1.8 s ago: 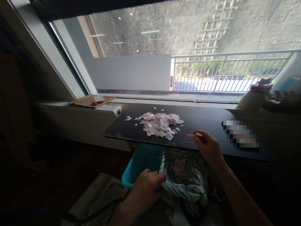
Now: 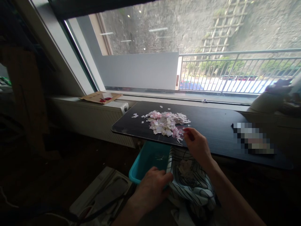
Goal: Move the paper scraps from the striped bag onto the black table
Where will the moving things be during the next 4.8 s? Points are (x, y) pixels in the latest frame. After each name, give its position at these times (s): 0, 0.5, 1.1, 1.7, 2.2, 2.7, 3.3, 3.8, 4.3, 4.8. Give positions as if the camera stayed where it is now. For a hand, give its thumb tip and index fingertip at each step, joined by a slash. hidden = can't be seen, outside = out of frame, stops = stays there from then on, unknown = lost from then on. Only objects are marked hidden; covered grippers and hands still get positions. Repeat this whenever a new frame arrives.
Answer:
pink transparent protractor: (180, 133) (179, 133) (175, 133) (177, 133) (189, 135) (191, 134) (191, 134) (196, 139) stops
right hand: (185, 134)/(183, 130) (184, 134)/(181, 131) (179, 137)/(177, 133) (181, 137)/(179, 133) (195, 136)/(193, 133) (195, 135)/(194, 133) (196, 135)/(195, 132) (201, 141)/(199, 138) stops

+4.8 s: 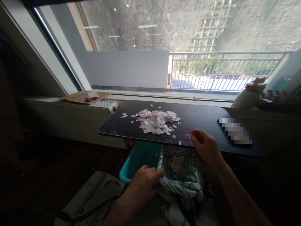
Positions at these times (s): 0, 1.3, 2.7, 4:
pink transparent protractor: (187, 136) (186, 136) (183, 131) (182, 131)
right hand: (192, 136)/(191, 134) (190, 135)/(189, 134) (187, 132)/(186, 130) (188, 132)/(186, 130)

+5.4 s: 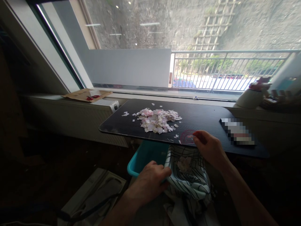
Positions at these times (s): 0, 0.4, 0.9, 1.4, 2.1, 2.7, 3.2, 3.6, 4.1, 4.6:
pink transparent protractor: (189, 136) (187, 134) (188, 136) (183, 131) (183, 132) (181, 134) (180, 132) (188, 139) (166, 131) (166, 130)
teal plastic tub: (160, 163) (162, 163) (159, 163) (172, 159) (167, 158) (167, 158) (159, 157) (156, 158) stops
striped cloth bag: (188, 171) (190, 173) (188, 172) (198, 173) (193, 172) (194, 172) (185, 170) (182, 168) stops
left hand: (167, 183)/(169, 179) (169, 185)/(170, 182) (165, 183)/(168, 179) (178, 181)/(179, 175) (173, 177)/(173, 173) (173, 177)/(174, 172) (166, 175)/(167, 172) (162, 175)/(164, 172) stops
right hand: (193, 138)/(192, 135) (193, 136)/(192, 134) (193, 136)/(192, 135) (188, 133)/(187, 130) (187, 134)/(187, 131) (185, 134)/(185, 133) (185, 134)/(184, 132) (193, 139)/(192, 137) (170, 134)/(170, 132) (171, 133)/(170, 131)

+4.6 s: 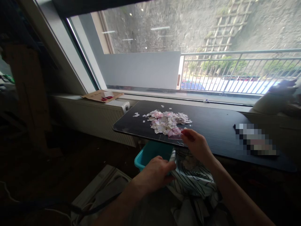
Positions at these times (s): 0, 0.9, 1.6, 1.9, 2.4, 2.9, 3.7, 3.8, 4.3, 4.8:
pink transparent protractor: (177, 132) (177, 132) (200, 138) (203, 138) (206, 143) (195, 127) (195, 132) (192, 132) (194, 132) (190, 130)
teal plastic tub: (166, 158) (166, 163) (158, 163) (160, 163) (162, 163) (161, 164) (164, 165) (165, 165) (170, 166) (171, 166)
striped cloth bag: (192, 174) (193, 175) (186, 171) (189, 172) (192, 173) (192, 172) (193, 175) (194, 175) (199, 177) (200, 177)
left hand: (172, 179)/(174, 173) (172, 183)/(173, 178) (163, 182)/(166, 177) (167, 181)/(170, 177) (171, 181)/(173, 178) (169, 182)/(171, 178) (172, 184)/(173, 180) (173, 184)/(174, 180) (177, 186)/(178, 182) (179, 185)/(179, 182)
right hand: (182, 136)/(181, 133) (182, 136)/(181, 134) (206, 141)/(204, 140) (210, 141)/(208, 139) (214, 147)/(213, 145) (199, 128)/(198, 128) (200, 135)/(199, 134) (197, 132)/(196, 132) (200, 134)/(199, 133) (196, 131)/(195, 129)

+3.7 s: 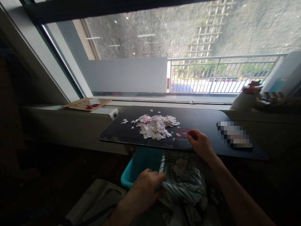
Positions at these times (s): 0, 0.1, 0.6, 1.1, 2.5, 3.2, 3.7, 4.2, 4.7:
pink transparent protractor: (183, 133) (180, 133) (182, 133) (178, 132) (173, 138) (188, 130) (185, 132) (193, 133) hidden
teal plastic tub: (154, 171) (155, 171) (160, 171) (161, 170) (162, 168) (155, 170) stops
striped cloth bag: (183, 176) (184, 176) (188, 178) (189, 178) (189, 177) (183, 175) stops
left hand: (163, 189)/(164, 185) (164, 189)/(165, 185) (168, 191)/(169, 186) (170, 190)/(170, 186) (170, 187)/(170, 183) (162, 187)/(164, 184) (157, 189)/(162, 185) stops
right hand: (187, 135)/(186, 135) (184, 134)/(183, 133) (187, 135)/(186, 134) (183, 132)/(182, 131) (177, 140)/(177, 139) (192, 132)/(192, 131) (189, 133)/(189, 133) (201, 132)/(203, 127) (179, 140)/(178, 140)

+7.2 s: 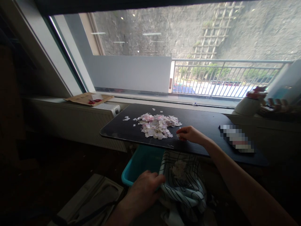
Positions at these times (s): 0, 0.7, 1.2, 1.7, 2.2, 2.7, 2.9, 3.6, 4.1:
right hand: (179, 135)/(175, 136) (183, 132)/(177, 134) (181, 132)/(177, 133) (180, 132)/(177, 133) (181, 133)/(176, 134) (184, 132)/(183, 136) (190, 134)/(189, 131) (188, 138)/(187, 132) (199, 142)/(194, 136)

